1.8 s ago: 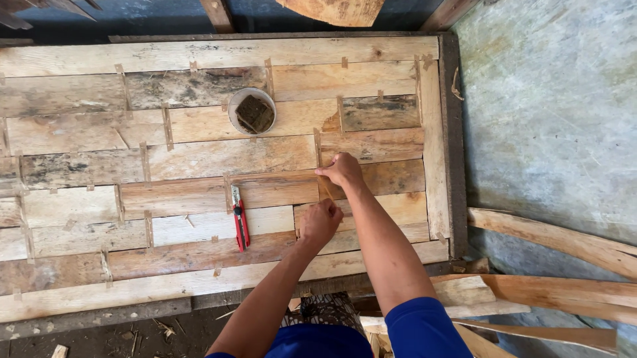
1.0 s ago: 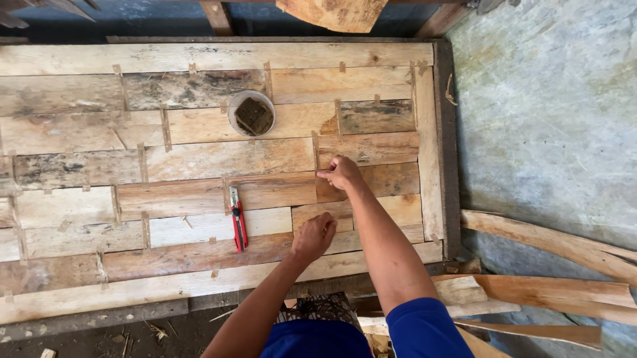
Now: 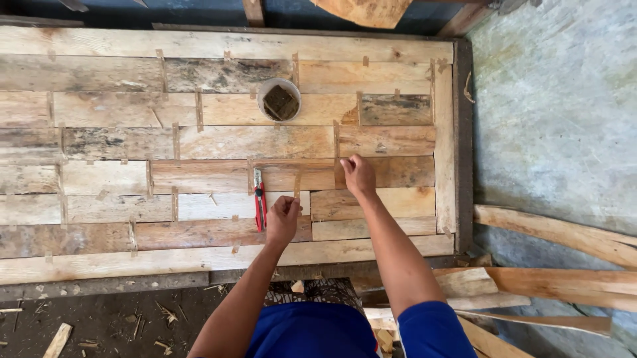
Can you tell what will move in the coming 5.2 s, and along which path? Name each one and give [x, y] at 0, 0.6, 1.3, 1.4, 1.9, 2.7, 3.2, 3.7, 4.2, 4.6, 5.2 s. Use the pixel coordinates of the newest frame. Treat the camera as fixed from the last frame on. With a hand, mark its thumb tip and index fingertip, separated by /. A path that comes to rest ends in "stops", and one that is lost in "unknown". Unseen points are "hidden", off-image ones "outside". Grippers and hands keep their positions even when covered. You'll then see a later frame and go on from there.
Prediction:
long strip of brown paper tape: [297, 187] [290, 165] [272, 86] [273, 86] [279, 93] [265, 99] [257, 116] [264, 121] [282, 168] [303, 185] [346, 190]
left hand: [297, 199]/[297, 204] [285, 170]/[285, 172] [261, 90]/[257, 89] [262, 91]/[258, 92] [262, 93]/[259, 93] [253, 111]/[252, 114] [240, 135]/[242, 142] [254, 142]/[258, 146] [272, 177]/[276, 182] [291, 202]/[293, 206] [333, 220]/[333, 226]
right hand: [341, 160]/[350, 164] [296, 155]/[298, 161] [281, 85]/[287, 86] [281, 84]/[288, 83] [268, 89]/[291, 84] [269, 88]/[287, 91] [277, 83]/[290, 88] [282, 125]/[280, 128] [293, 154]/[289, 157] [312, 174]/[311, 175] [353, 186]/[350, 189]

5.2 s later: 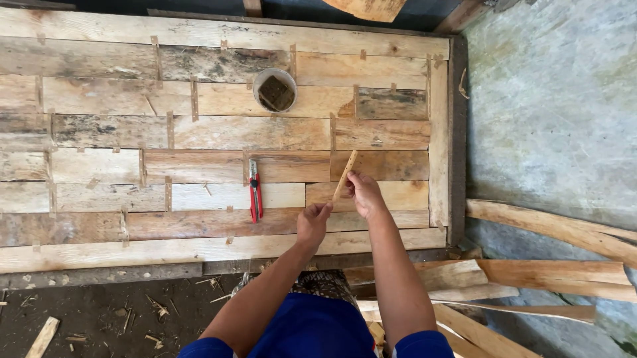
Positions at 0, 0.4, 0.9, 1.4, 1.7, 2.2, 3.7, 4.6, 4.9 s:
long strip of brown paper tape: [343, 176] [348, 172] [339, 168] [333, 169] [334, 171] [334, 171] [333, 174] [332, 168] [332, 168]
left hand: [330, 204]/[330, 211] [322, 181]/[323, 161] [320, 173]/[326, 152] [323, 176]/[323, 149] [323, 176]/[328, 149] [322, 175]/[332, 147] [322, 175]/[331, 148] [323, 174]/[331, 147] [324, 174]/[329, 143]
right hand: [350, 172]/[346, 175] [349, 168]/[347, 170] [338, 163]/[339, 165] [334, 163]/[341, 162] [335, 164]/[341, 164] [334, 165]/[341, 165] [333, 194]/[344, 194] [331, 142]/[343, 146] [331, 141]/[343, 145]

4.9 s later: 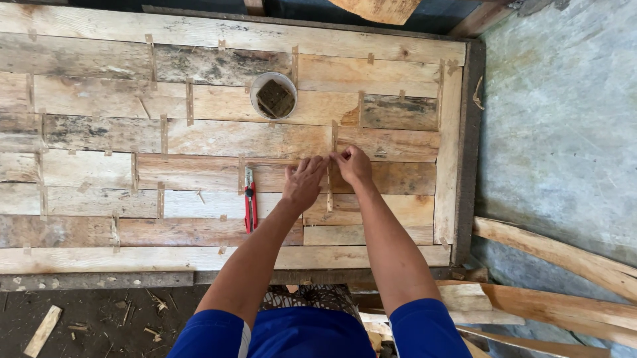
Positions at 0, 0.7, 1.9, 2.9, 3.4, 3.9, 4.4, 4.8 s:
right hand: [330, 154]/[342, 158] [328, 155]/[344, 158] [329, 162]/[345, 160] [334, 167]/[347, 168] [328, 172]/[346, 173] [327, 171]/[346, 173] [326, 177]/[345, 173] [327, 182]/[345, 173]

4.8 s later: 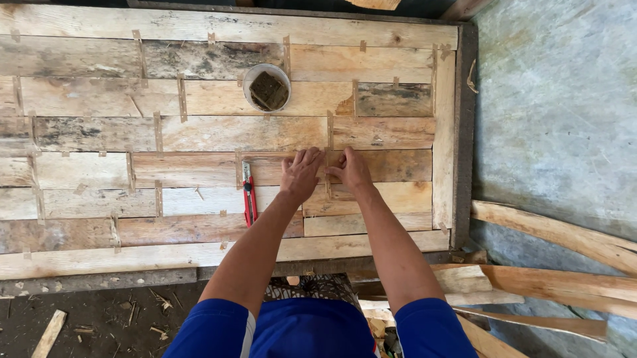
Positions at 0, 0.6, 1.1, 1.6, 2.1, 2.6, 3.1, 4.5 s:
right hand: [323, 172]/[342, 163] [324, 175]/[342, 161] [324, 169]/[344, 159] [325, 168]/[344, 160] [324, 168]/[344, 159] [327, 143]/[348, 161] [324, 143]/[350, 160] [328, 187]/[346, 173]

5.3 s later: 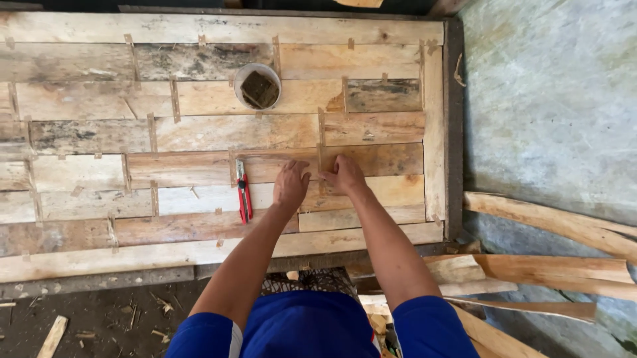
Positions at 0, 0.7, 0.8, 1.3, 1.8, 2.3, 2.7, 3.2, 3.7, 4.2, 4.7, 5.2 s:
short piece of brown paper tape: hidden hidden hidden hidden hidden hidden hidden hidden hidden [282, 201] [292, 208] [293, 209]
left hand: [308, 174]/[307, 164] [325, 195]/[318, 197] [325, 194]/[320, 196] [324, 193]/[320, 196] [326, 191]/[322, 195] [327, 192]/[323, 195] [334, 197]/[327, 197] [329, 208]/[324, 207] [321, 217]/[315, 215] [288, 210]/[281, 207] [295, 225]/[291, 216] [296, 229]/[292, 217]
right hand: [319, 177]/[337, 172] [320, 182]/[338, 170] [319, 184]/[338, 169] [317, 183]/[338, 169] [316, 182]/[335, 169] [316, 185]/[337, 167] [315, 185]/[338, 166] [322, 181]/[336, 173] [322, 186]/[337, 171] [349, 187]/[354, 184] [320, 226]/[324, 217] [318, 228]/[323, 218]

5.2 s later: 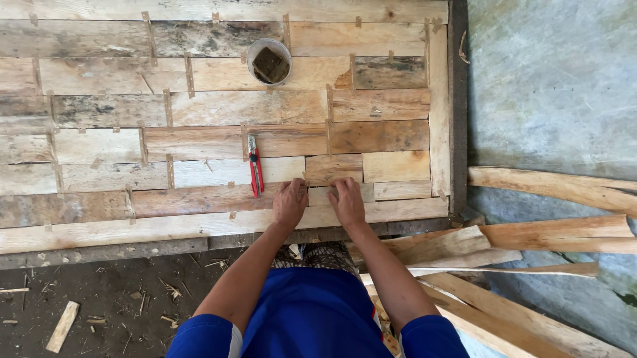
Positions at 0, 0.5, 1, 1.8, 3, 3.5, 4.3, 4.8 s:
right hand: [328, 195]/[333, 185] [342, 183]/[354, 171] [355, 179]/[363, 166] [351, 183]/[361, 168] [307, 179]/[312, 181] [335, 170]/[341, 173] [380, 184]/[376, 180] [378, 189]/[378, 186]

